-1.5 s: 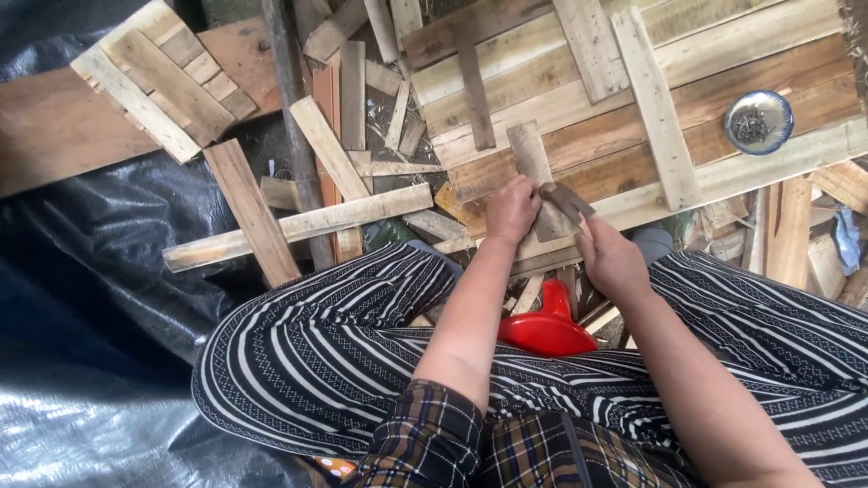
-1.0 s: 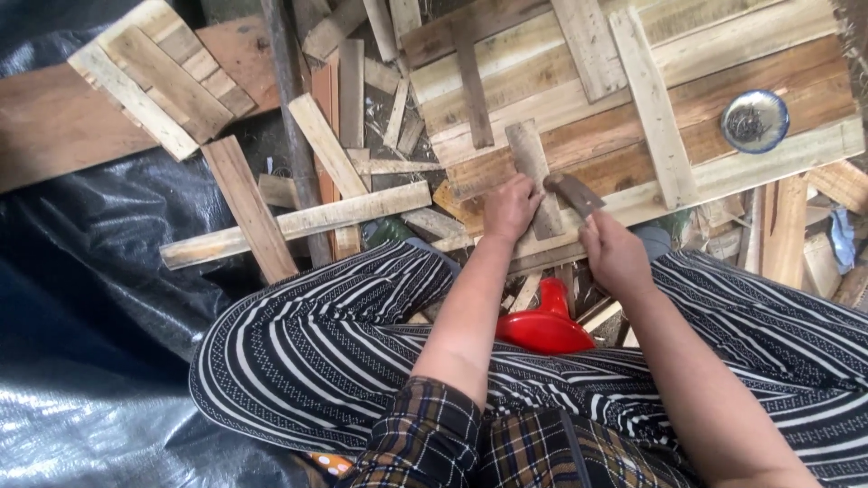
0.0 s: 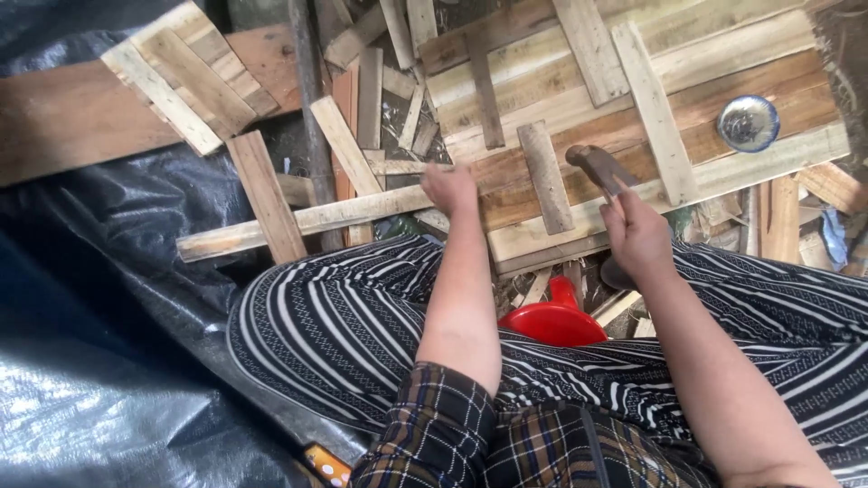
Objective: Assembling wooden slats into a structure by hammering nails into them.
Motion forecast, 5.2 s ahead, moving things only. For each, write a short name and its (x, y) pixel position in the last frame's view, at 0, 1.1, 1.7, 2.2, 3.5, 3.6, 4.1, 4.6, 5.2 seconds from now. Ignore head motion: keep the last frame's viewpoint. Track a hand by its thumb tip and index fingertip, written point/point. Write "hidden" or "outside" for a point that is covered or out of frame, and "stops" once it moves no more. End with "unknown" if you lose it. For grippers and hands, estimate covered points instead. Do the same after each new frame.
claw hammer with black grip: (610, 182) (629, 176) (590, 208) (610, 195) (599, 202) stops
left hand: (464, 166)/(440, 163) (473, 154)/(459, 156) (480, 156)/(457, 163) (549, 165)/(541, 133) (550, 190)/(547, 182) (550, 189)/(547, 183) (556, 188)/(554, 184) stops
right hand: (601, 208)/(611, 197) (617, 205)/(629, 192) (592, 229)/(596, 208) (604, 219)/(610, 203) (597, 221)/(602, 204) stops

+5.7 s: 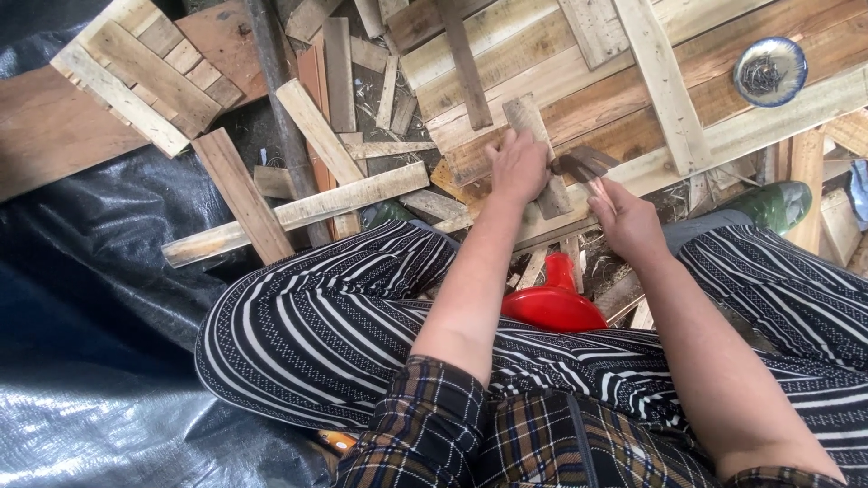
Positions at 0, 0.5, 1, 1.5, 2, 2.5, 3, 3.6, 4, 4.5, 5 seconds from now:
claw hammer with black grip: (594, 182) (596, 181) (596, 182) (595, 182) (596, 176) (596, 173) (589, 184) (578, 192) (577, 193) (597, 185) (593, 182)
left hand: (546, 177)/(542, 170) (543, 169)/(537, 168) (537, 167)/(544, 162) (547, 175)/(545, 171) (546, 177)/(540, 174) (545, 177)/(537, 178) (543, 173)/(537, 174) (541, 175)/(537, 176) (540, 172)/(539, 174) (526, 158)/(532, 145) (525, 160)/(533, 145)
right hand: (593, 202)/(598, 183) (593, 201)/(598, 182) (592, 202)/(597, 182) (591, 202)/(598, 184) (588, 201)/(594, 180) (589, 201)/(593, 178) (588, 207)/(591, 201) (583, 214)/(586, 189) (581, 212)/(583, 191) (596, 211)/(597, 197) (593, 206)/(597, 195)

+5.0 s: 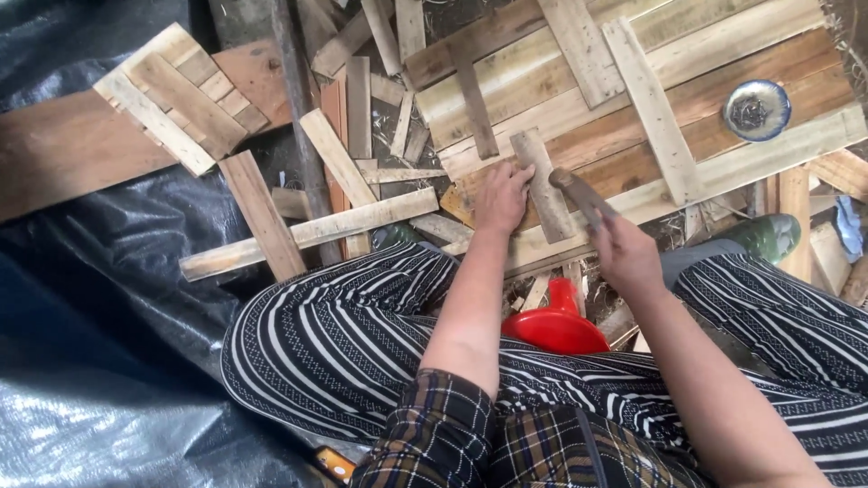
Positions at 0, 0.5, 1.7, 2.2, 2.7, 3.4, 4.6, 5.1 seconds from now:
claw hammer with black grip: (591, 206) (597, 205) (578, 217) (581, 209) (582, 210) (596, 192) (625, 207) (625, 207)
blue-rimmed bowl of nails: (757, 110) (757, 110) (757, 110) (757, 110) (757, 110) (757, 110) (761, 93) (702, 53)
left hand: (528, 185)/(535, 171) (529, 187)/(534, 171) (548, 202)/(540, 203) (535, 192)/(539, 178) (530, 192)/(535, 175) (527, 181)/(535, 175) (531, 183)/(528, 177) (525, 173)/(519, 170)
right hand: (592, 228)/(595, 218) (587, 228)/(596, 226) (577, 236)/(584, 222) (581, 228)/(585, 210) (581, 230)/(590, 212) (593, 214)/(601, 207) (746, 129)/(744, 130) (687, 89)/(692, 88)

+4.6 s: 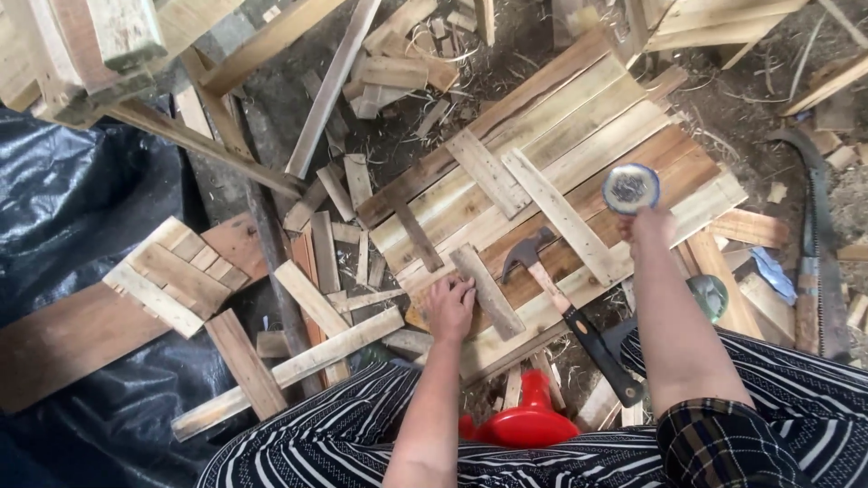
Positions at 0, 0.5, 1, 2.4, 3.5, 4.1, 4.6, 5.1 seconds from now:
claw hammer with black grip: (559, 301) (559, 301) (559, 301) (521, 289) (511, 316) (526, 314) (517, 310) (525, 308)
blue-rimmed bowl of nails: (631, 190) (571, 173) (564, 179) stops
left hand: (474, 291)/(472, 286) (468, 284)/(464, 281) (537, 412)/(512, 370) (478, 286)/(467, 260) (481, 286)/(477, 259) (480, 291)/(475, 265) stops
right hand: (644, 211)/(644, 211) (584, 191)/(590, 188) (582, 225)/(585, 212) (517, 313)/(530, 312) (506, 322)/(484, 302) (520, 330)/(538, 333) (507, 323)/(527, 327) (521, 327)/(541, 334)

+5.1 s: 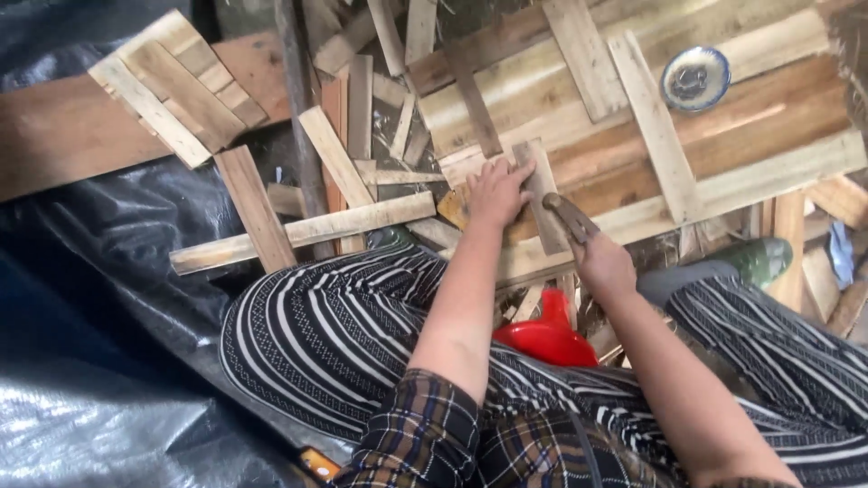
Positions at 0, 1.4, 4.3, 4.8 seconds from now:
claw hammer with black grip: (576, 224) (572, 220) (609, 199) (611, 236)
right hand: (567, 243)/(581, 254) (563, 235)/(582, 244) (582, 235)/(608, 199) (626, 195)/(624, 190)

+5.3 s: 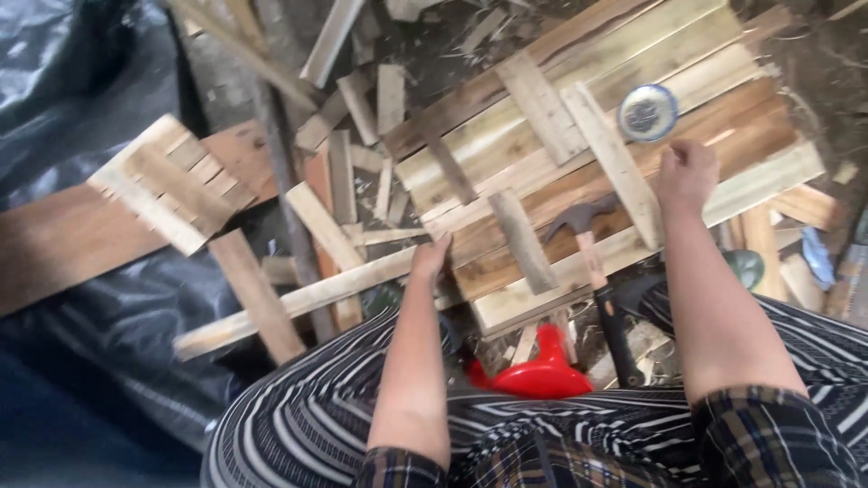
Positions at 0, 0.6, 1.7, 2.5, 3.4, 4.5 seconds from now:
small metal nail: hidden hidden (658, 118) (620, 128) (541, 208) (517, 219)
left hand: (451, 232)/(445, 248) (465, 245)/(451, 251) (468, 239)/(443, 239) (466, 245)/(450, 248) (500, 201)/(503, 185) (519, 222)/(515, 220)
right hand: (669, 154)/(667, 153) (641, 130)/(652, 122) (672, 112)/(673, 107) (628, 136)/(626, 123) (543, 203)/(543, 193) (523, 220)/(525, 218)

